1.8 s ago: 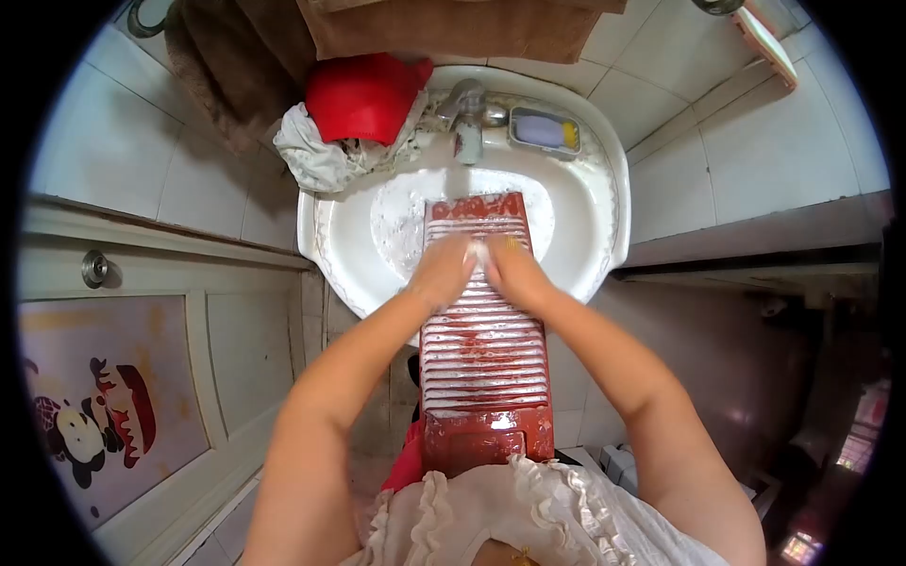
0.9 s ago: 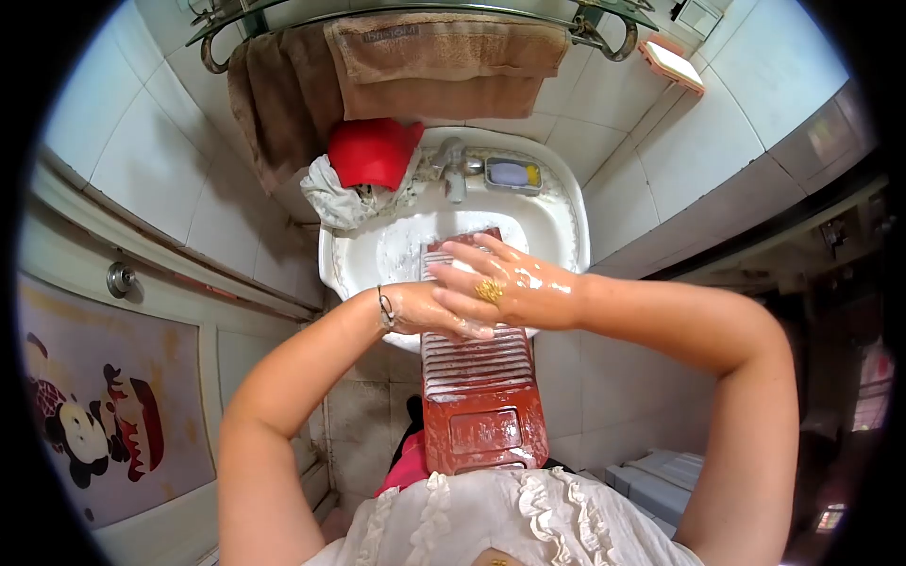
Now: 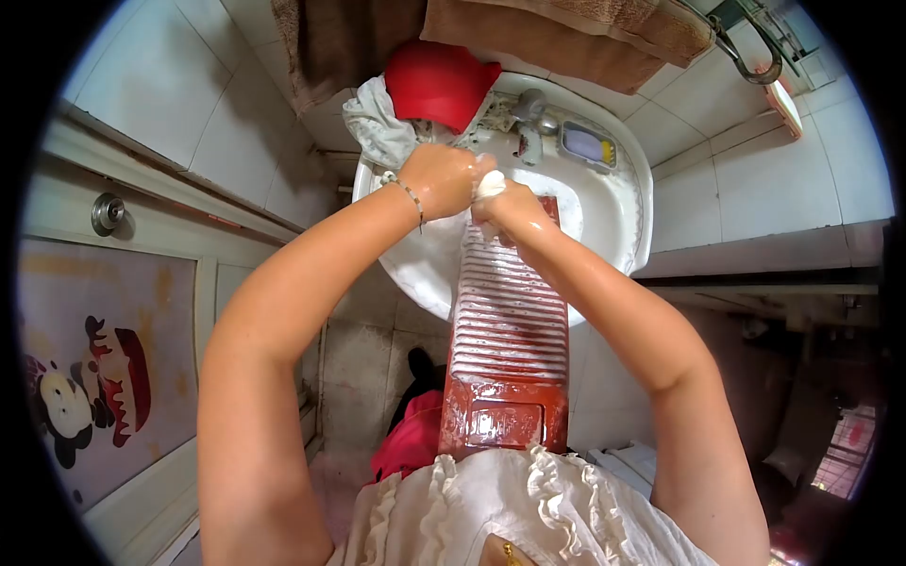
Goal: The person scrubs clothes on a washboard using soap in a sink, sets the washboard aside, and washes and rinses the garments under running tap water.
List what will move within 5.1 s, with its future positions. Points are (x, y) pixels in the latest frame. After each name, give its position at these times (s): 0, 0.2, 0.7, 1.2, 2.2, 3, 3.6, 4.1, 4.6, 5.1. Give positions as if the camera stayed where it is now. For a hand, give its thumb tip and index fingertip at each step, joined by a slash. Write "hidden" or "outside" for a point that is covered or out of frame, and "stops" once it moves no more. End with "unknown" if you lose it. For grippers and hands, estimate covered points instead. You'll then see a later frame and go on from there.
red ribbed washboard: (510, 325) (510, 325) (510, 325) (495, 333) (360, 514) (320, 284) (325, 203) (328, 178) (323, 172) (323, 172)
small cream garment: (488, 190) (497, 197) (543, 232) (579, 314) (464, 405) (505, 301) (517, 298) (518, 294) (511, 296) (592, 257)
left hand: (475, 187)/(474, 175) (484, 185)/(483, 172) (479, 235)/(466, 213) (482, 466)/(476, 436) outside (295, 257)/(295, 253) (315, 186)/(318, 172) (296, 182)/(304, 171) (289, 203)/(297, 182) (468, 208)/(455, 181)
right hand: (476, 211)/(476, 205) (481, 217)/(481, 207) (516, 255)/(518, 246) (561, 333)/(559, 315) (444, 470)/(417, 437) (504, 302)/(521, 287) (512, 302)/(532, 287) (511, 298)/(532, 285) (513, 300)/(535, 285) (601, 258)/(609, 238)

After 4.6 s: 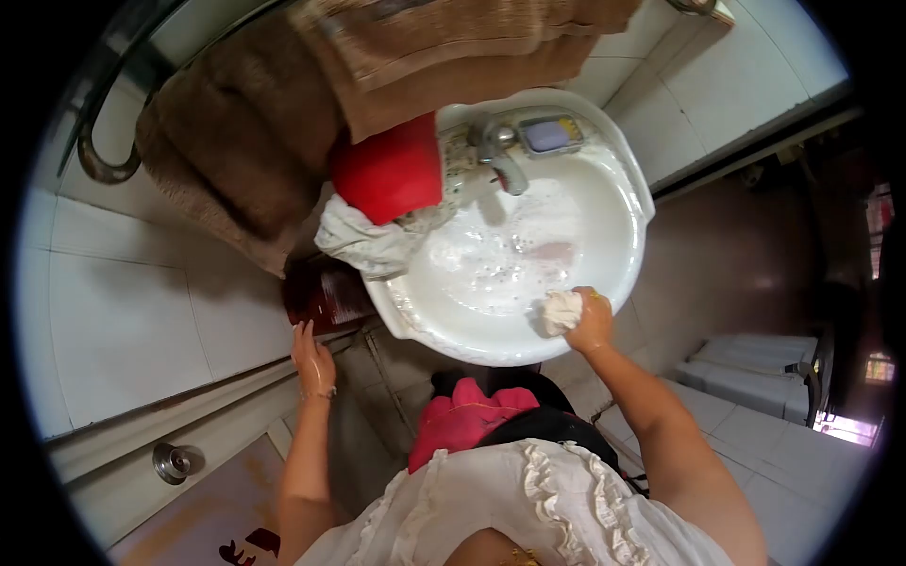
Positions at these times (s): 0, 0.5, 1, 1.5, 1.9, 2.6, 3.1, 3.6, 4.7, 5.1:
small cream garment: (562, 313) (604, 238) (608, 240) (611, 239) (610, 241) (610, 241) (606, 242) (604, 241) (660, 225) (647, 208)
left hand: (321, 346)/(315, 324) (477, 253)/(450, 234) (508, 259)/(493, 248) (477, 225)/(472, 224) (490, 225)/(486, 227) (549, 185)/(544, 184) (481, 270)/(463, 249) (504, 320)/(491, 302) (489, 338)/(484, 339) (453, 314)/(434, 299)
right hand: (565, 314)/(576, 293) (615, 233)/(614, 212) (621, 231)/(616, 215) (624, 229)/(621, 216) (623, 230)/(620, 216) (621, 231)/(619, 216) (622, 232)/(618, 216) (625, 232)/(622, 218) (654, 233)/(641, 232) (641, 218)/(630, 217)

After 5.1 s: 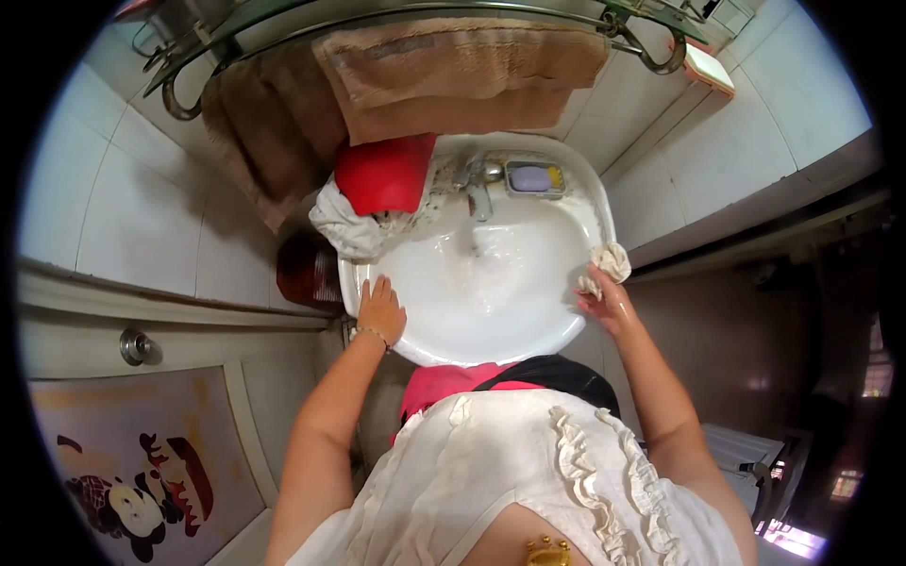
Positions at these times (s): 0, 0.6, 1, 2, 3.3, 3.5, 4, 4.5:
small cream garment: (607, 263) (560, 156) (552, 155) stops
left hand: (404, 311)/(392, 293) (447, 226)/(443, 203) (455, 176)/(473, 148) (454, 174)/(472, 148) (464, 228)/(474, 226) (463, 218)/(472, 215) (525, 255)/(531, 250) (485, 233)/(485, 235)
right hand: (592, 269)/(587, 268) (574, 175)/(565, 178) (538, 221)/(531, 227) (501, 238)/(491, 248) (482, 227)/(468, 229) (485, 226)/(467, 233) (458, 263)/(460, 266) (478, 240)/(467, 239)

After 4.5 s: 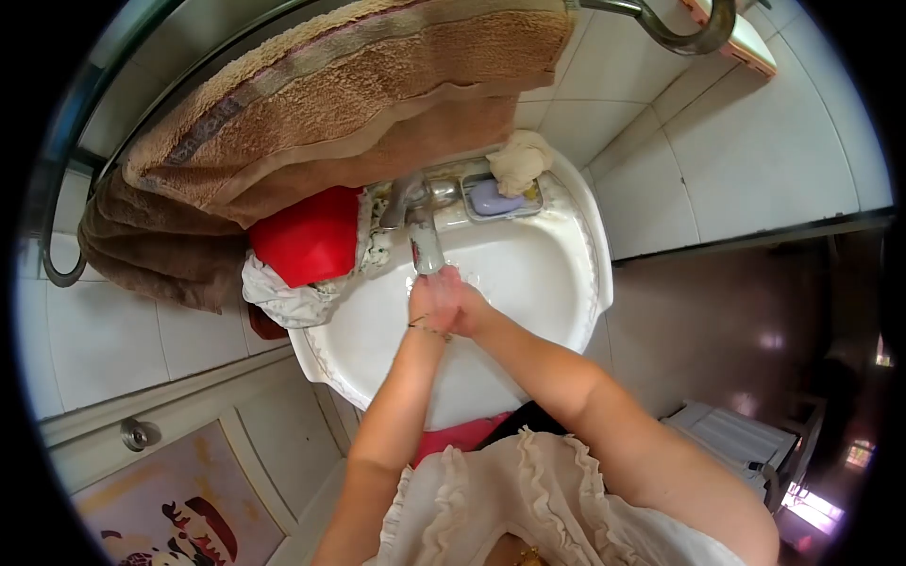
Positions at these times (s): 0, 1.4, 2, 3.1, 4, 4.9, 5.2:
left hand: (444, 272)/(446, 272) (381, 235)/(401, 200) (381, 236)/(400, 198) (429, 327)/(429, 310) (430, 308)/(437, 279) stops
right hand: (441, 274)/(428, 276) (455, 289)/(441, 291) (445, 264)/(424, 266) (453, 277)/(455, 275) (453, 269)/(460, 261) (464, 268)/(463, 263) (461, 273)/(466, 267)

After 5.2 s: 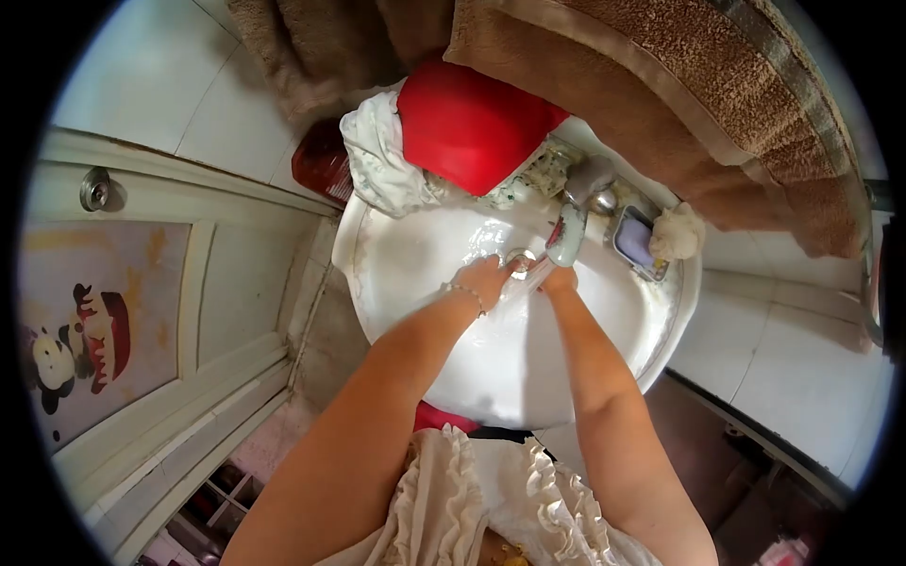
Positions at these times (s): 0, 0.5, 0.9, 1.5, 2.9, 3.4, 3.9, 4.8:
small cream garment: (675, 233) (675, 233) (675, 233) (682, 232) (502, 293) (533, 290) (533, 296) (523, 292)
left hand: (492, 284)/(519, 261) (500, 289)/(517, 263) (534, 264)/(537, 277) (497, 298)/(501, 279) (464, 260)/(484, 244) (498, 299)/(495, 293) (468, 254)/(478, 244) (522, 265)/(537, 278)
right hand: (535, 267)/(540, 265) (525, 266)/(533, 272) (545, 261)/(516, 267) (686, 251)/(700, 238) (584, 319)/(585, 308) (583, 279)/(557, 263) (626, 302)/(603, 284) (544, 295)/(541, 300)

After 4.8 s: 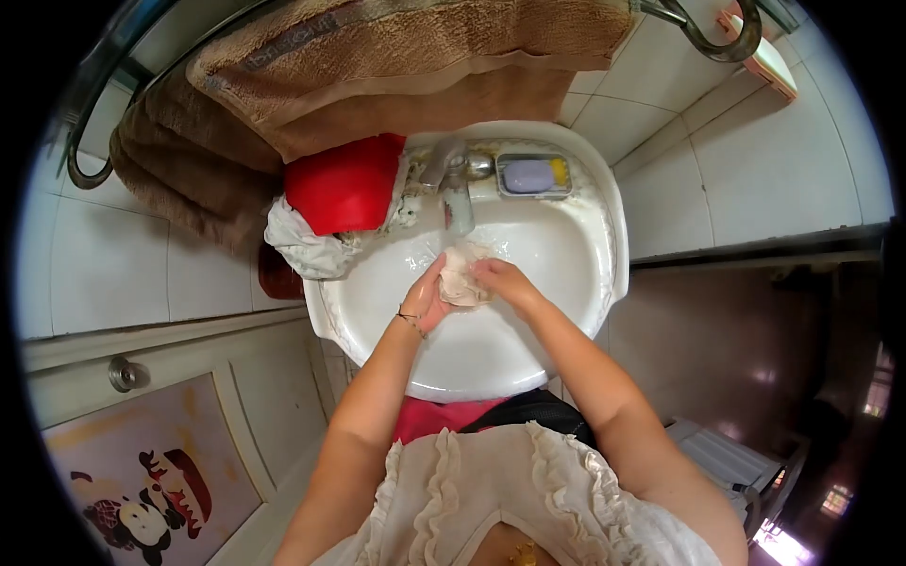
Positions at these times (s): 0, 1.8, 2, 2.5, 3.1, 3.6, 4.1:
small cream garment: (464, 275) (484, 275) (466, 276) (463, 276) (479, 261) (479, 276) hidden
left hand: (442, 254)/(466, 257) (429, 249)/(433, 255) (408, 252)/(411, 255) (420, 267)/(418, 262) (499, 272)/(488, 273) (479, 258)/(471, 261) (509, 276)/(501, 265)
right hand: (476, 266)/(480, 272) (487, 264)/(469, 253) (507, 266)/(494, 257) (490, 262)/(478, 236) (480, 248)/(461, 251) (470, 252)/(454, 259) (504, 251)/(491, 262)

